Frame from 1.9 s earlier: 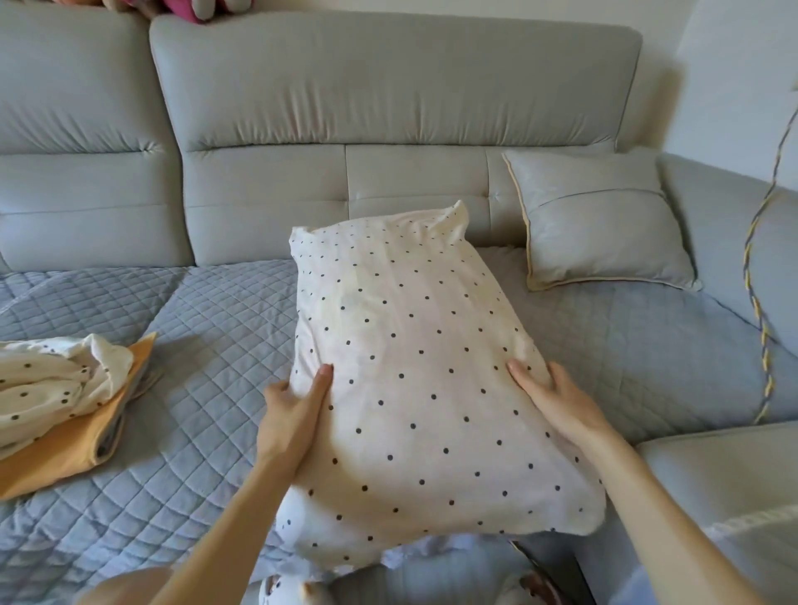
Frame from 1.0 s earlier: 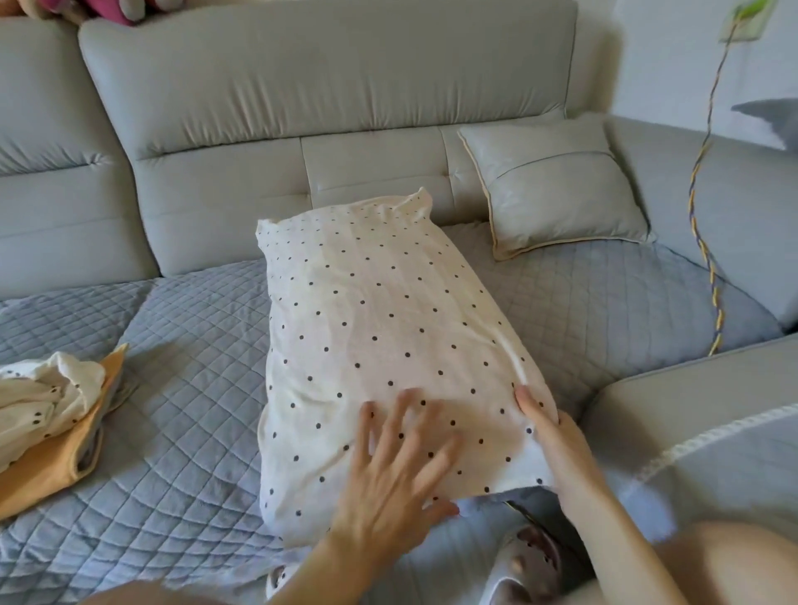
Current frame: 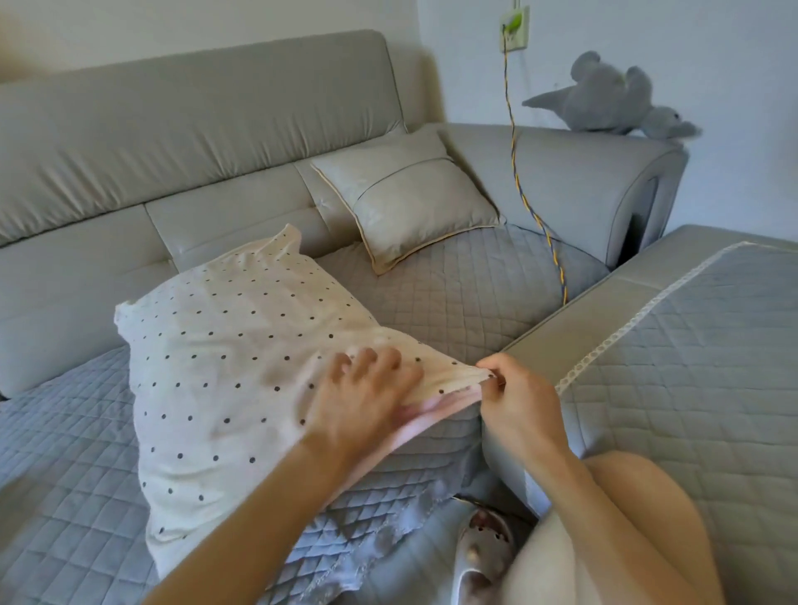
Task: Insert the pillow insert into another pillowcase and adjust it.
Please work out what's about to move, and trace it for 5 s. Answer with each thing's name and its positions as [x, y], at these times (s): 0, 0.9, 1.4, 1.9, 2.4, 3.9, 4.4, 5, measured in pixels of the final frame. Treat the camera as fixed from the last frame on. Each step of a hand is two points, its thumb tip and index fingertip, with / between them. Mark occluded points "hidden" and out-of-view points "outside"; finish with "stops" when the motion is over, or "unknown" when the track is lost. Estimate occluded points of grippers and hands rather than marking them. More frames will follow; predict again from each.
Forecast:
pillow in white polka-dot case: [262, 368] [252, 313] [261, 305] [275, 327] [275, 326] [294, 344] [296, 352] [281, 353]
left hand: [418, 402]/[403, 374] [369, 247]/[389, 238] [378, 252]/[393, 245] [455, 304]/[451, 276] [436, 301]/[418, 292] [373, 427]/[369, 352] [366, 467]/[345, 381] [323, 466]/[304, 391]
right hand: [490, 379]/[476, 372] [431, 342]/[414, 314] [425, 350]/[428, 335] [463, 308]/[460, 286] [444, 311]/[440, 317] [377, 524]/[371, 496] [368, 523]/[364, 505] [320, 499]/[297, 497]

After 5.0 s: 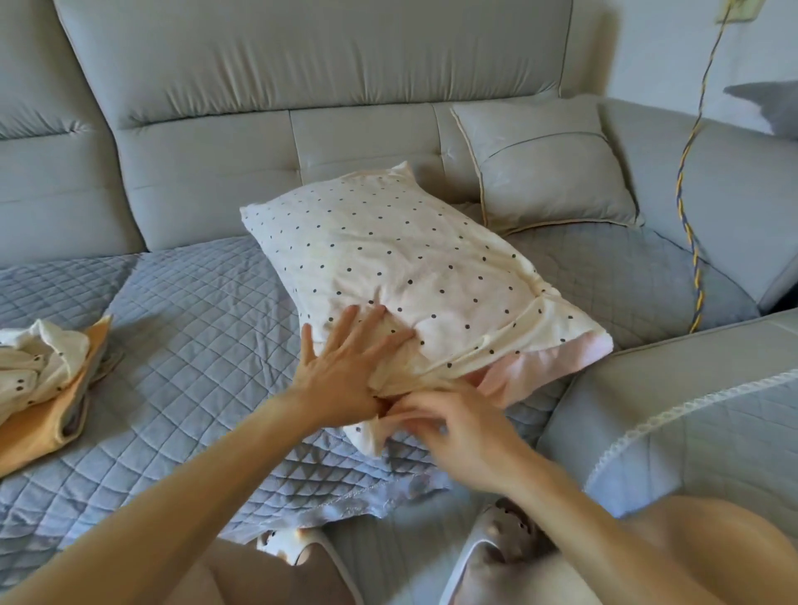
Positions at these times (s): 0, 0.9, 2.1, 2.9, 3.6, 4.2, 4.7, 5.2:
pillow in white polka-dot case: [405, 281] [385, 280] [379, 297] [378, 288] [375, 295] [379, 277] [382, 269] [375, 278]
left hand: [413, 397]/[412, 324] [292, 400]/[352, 376] [359, 458]/[361, 422] [342, 420]/[347, 400] [348, 434]/[363, 411] [332, 359]/[337, 345] [329, 340]/[309, 340] [330, 359]/[330, 362]
right hand: [407, 424]/[387, 414] [337, 418]/[330, 423] [367, 415]/[355, 416] [403, 425]/[397, 445] [399, 460]/[396, 428] [544, 313]/[538, 308] [540, 275]/[550, 279] [470, 292]/[456, 242]

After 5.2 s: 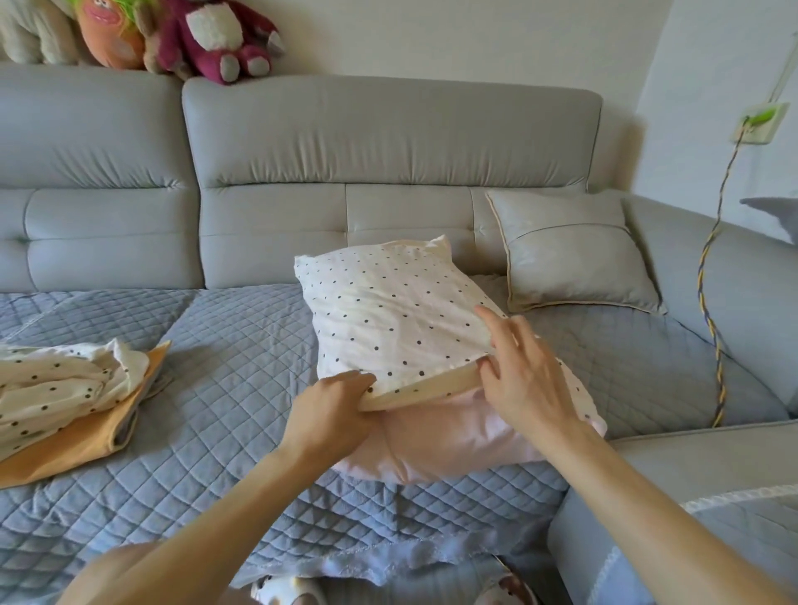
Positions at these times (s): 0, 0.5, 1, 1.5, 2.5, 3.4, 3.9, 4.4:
pillow in white polka-dot case: [405, 337] [404, 362] [422, 382] [414, 349] [420, 340] [388, 331] [394, 338] [400, 358]
left hand: [357, 404]/[357, 406] [285, 466]/[291, 464] [301, 593]/[350, 579] [368, 336]/[326, 335] [398, 307]/[377, 291] [245, 268]/[250, 266] [356, 311]/[355, 291] [263, 305]/[245, 319]
right hand: [488, 358]/[479, 313] [555, 441]/[544, 421] [608, 504]/[606, 487] [478, 336]/[502, 330] [445, 332]/[460, 303] [416, 300]/[422, 283] [421, 306]/[435, 291] [534, 332]/[572, 336]

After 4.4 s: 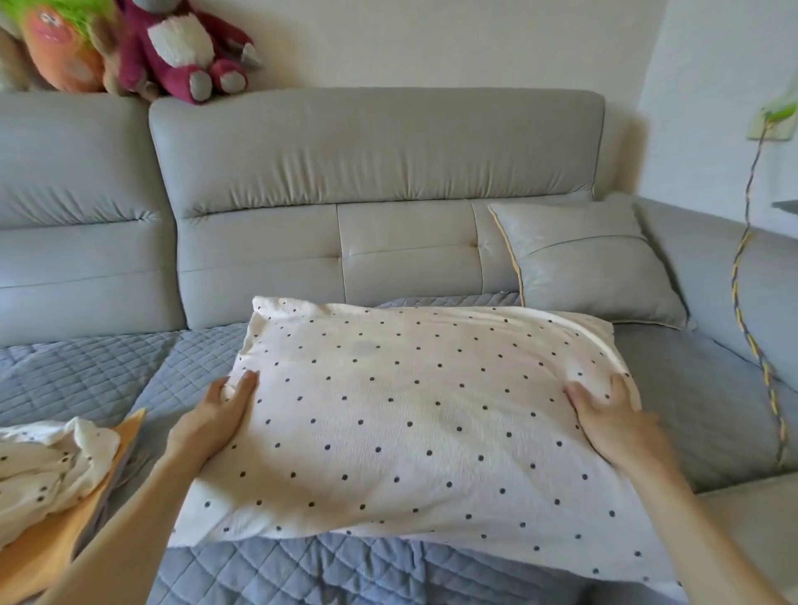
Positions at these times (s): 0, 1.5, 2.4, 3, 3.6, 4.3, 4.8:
pillow in white polka-dot case: [418, 418] [431, 392] [471, 443] [461, 438] [470, 458] [457, 439] [467, 414]
left hand: [252, 366]/[232, 379] [241, 379]/[254, 380] [393, 430]/[366, 383] [281, 398]/[270, 416] [284, 447]/[244, 456] [247, 399]/[229, 410] [349, 338]/[342, 327]
right hand: [572, 378]/[613, 376] [281, 358]/[288, 351] [573, 401]/[584, 361] [587, 407]/[588, 415] [704, 437]/[713, 447] [387, 421]/[389, 383] [603, 342]/[624, 362]

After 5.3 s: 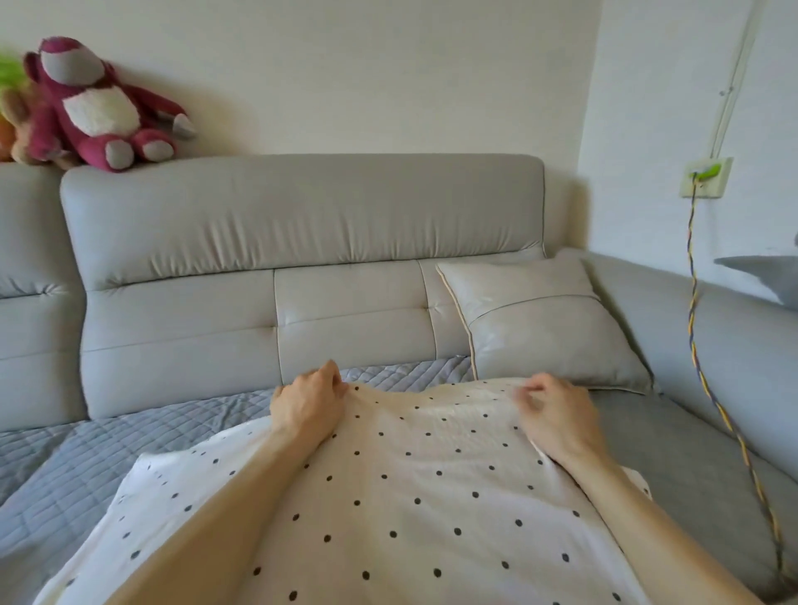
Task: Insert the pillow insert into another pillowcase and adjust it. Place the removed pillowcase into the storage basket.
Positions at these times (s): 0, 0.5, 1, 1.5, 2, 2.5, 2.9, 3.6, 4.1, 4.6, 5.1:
pillow in white polka-dot case: [411, 499] [377, 548] [377, 565] [354, 507] [323, 343] [334, 358] [335, 344] [336, 344] [226, 379] stops
left hand: [337, 382]/[333, 389] [189, 482]/[193, 465] [168, 596]/[94, 557] [128, 492]/[84, 505] [183, 318]/[150, 321] [251, 359]/[235, 333] [242, 417]/[237, 378] [191, 434]/[202, 391] [161, 548]/[162, 511] outside outside
right hand: [518, 386]/[521, 389] [480, 426]/[505, 407] [508, 556]/[578, 480] [502, 454]/[532, 455] [399, 311]/[423, 311] [360, 359]/[373, 327] [377, 403]/[370, 354] [412, 400]/[405, 366] [309, 507]/[309, 481] outside outside

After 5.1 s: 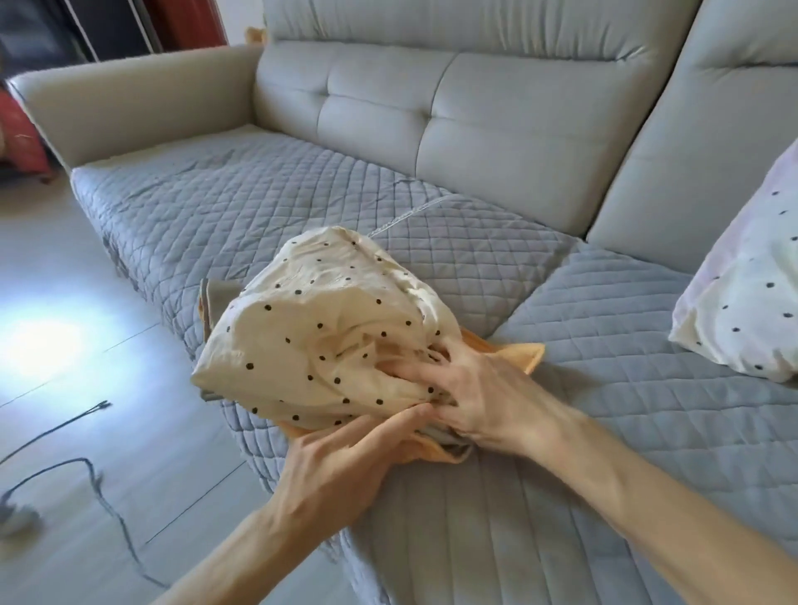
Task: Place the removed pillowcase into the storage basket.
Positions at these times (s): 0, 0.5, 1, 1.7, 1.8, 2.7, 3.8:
crumpled cream polka-dot pillowcase: [330, 331] [410, 182] hidden hidden hidden outside outside
orange and gray cushion cover: [405, 443] [328, 465] [363, 576] outside outside outside outside
left hand: [404, 434]/[416, 400] [393, 404]/[393, 357] unknown
right hand: [410, 397]/[383, 354] [508, 399]/[487, 387] unknown

